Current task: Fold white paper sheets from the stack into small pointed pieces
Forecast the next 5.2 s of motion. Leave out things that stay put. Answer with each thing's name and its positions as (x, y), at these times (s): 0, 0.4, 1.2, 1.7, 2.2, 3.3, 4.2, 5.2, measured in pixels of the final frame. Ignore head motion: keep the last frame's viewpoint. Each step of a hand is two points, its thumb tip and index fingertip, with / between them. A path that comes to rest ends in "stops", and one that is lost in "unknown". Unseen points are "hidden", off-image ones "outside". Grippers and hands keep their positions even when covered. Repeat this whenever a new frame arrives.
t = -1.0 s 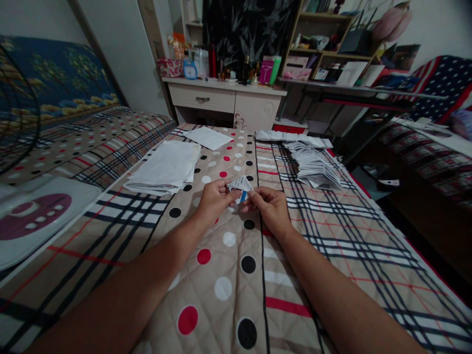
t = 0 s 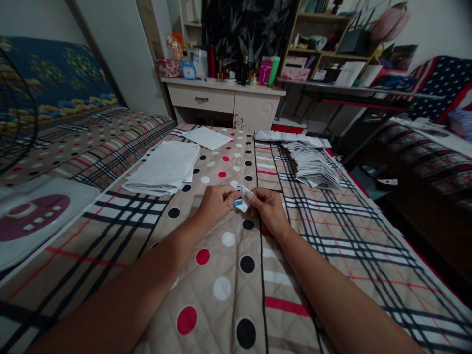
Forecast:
small folded paper with blue print: (242, 198) (242, 196) (242, 191) (241, 189) (241, 193) (243, 202) (239, 195) (243, 185)
left hand: (240, 193)/(239, 200) (238, 193)/(242, 193) (228, 188)/(231, 187) (222, 195)/(229, 191) (237, 198)/(227, 199) (240, 199)/(239, 202) (229, 179)/(220, 191) (247, 190)/(242, 198)
right hand: (245, 193)/(247, 203) (248, 192)/(245, 192) (253, 191)/(248, 192) (263, 194)/(254, 193) (248, 199)/(255, 199) (244, 201)/(248, 200) (254, 191)/(254, 198) (249, 186)/(249, 197)

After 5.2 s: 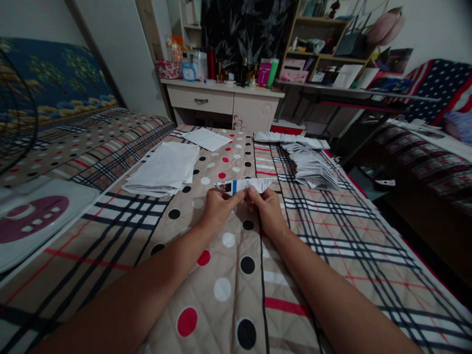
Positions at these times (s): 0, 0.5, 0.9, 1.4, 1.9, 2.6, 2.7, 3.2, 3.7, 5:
small folded paper with blue print: (243, 186) (245, 188) (245, 189) (242, 191) (260, 194) (318, 185) stops
left hand: (247, 190)/(242, 199) (244, 185)/(246, 205) (227, 173)/(235, 191) (233, 193)/(237, 182) (239, 200)/(245, 192) (238, 198)/(245, 197) (239, 198)/(246, 198) (239, 198)/(245, 197) (217, 189)/(230, 184) (170, 173)/(173, 171)
right hand: (249, 187)/(249, 197) (253, 185)/(251, 202) (248, 192)/(246, 197) (253, 194)/(250, 186) (281, 193)/(275, 191) (333, 184)/(330, 183) (334, 185)/(332, 181) (314, 187)/(319, 189) (259, 197)/(253, 196) (262, 199)/(255, 196)

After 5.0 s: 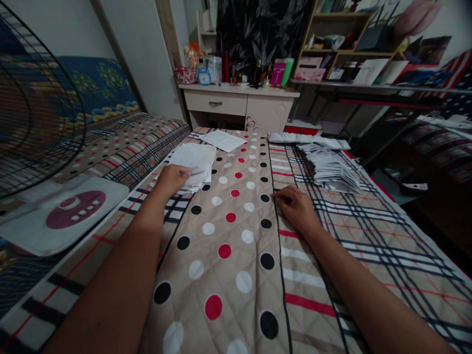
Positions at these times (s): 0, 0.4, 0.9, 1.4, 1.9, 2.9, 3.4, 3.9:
white paper sheet with gray print: (190, 162) (245, 168) (258, 181) (273, 182) (261, 198) (264, 209) (265, 207) (258, 204)
left hand: (191, 172)/(194, 171) (221, 162)/(225, 154) (241, 183)/(243, 178) (242, 179)/(236, 166) (249, 190)/(242, 174) (257, 198)/(253, 192) (250, 191)/(245, 192) (243, 186)/(238, 181)
right hand: (279, 199)/(272, 196) (275, 196)/(273, 184) (278, 200)/(274, 176) (286, 191)/(281, 188) (275, 196)/(278, 198) (278, 197)/(280, 197) (281, 193)/(283, 196) (276, 194)/(280, 200)

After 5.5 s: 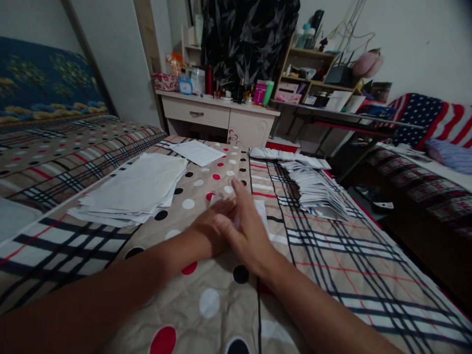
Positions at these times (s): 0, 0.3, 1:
white paper sheet with gray print: (252, 211) (252, 215) (239, 219)
right hand: (218, 216)/(232, 183) (210, 221)/(231, 195) (254, 224)/(255, 204)

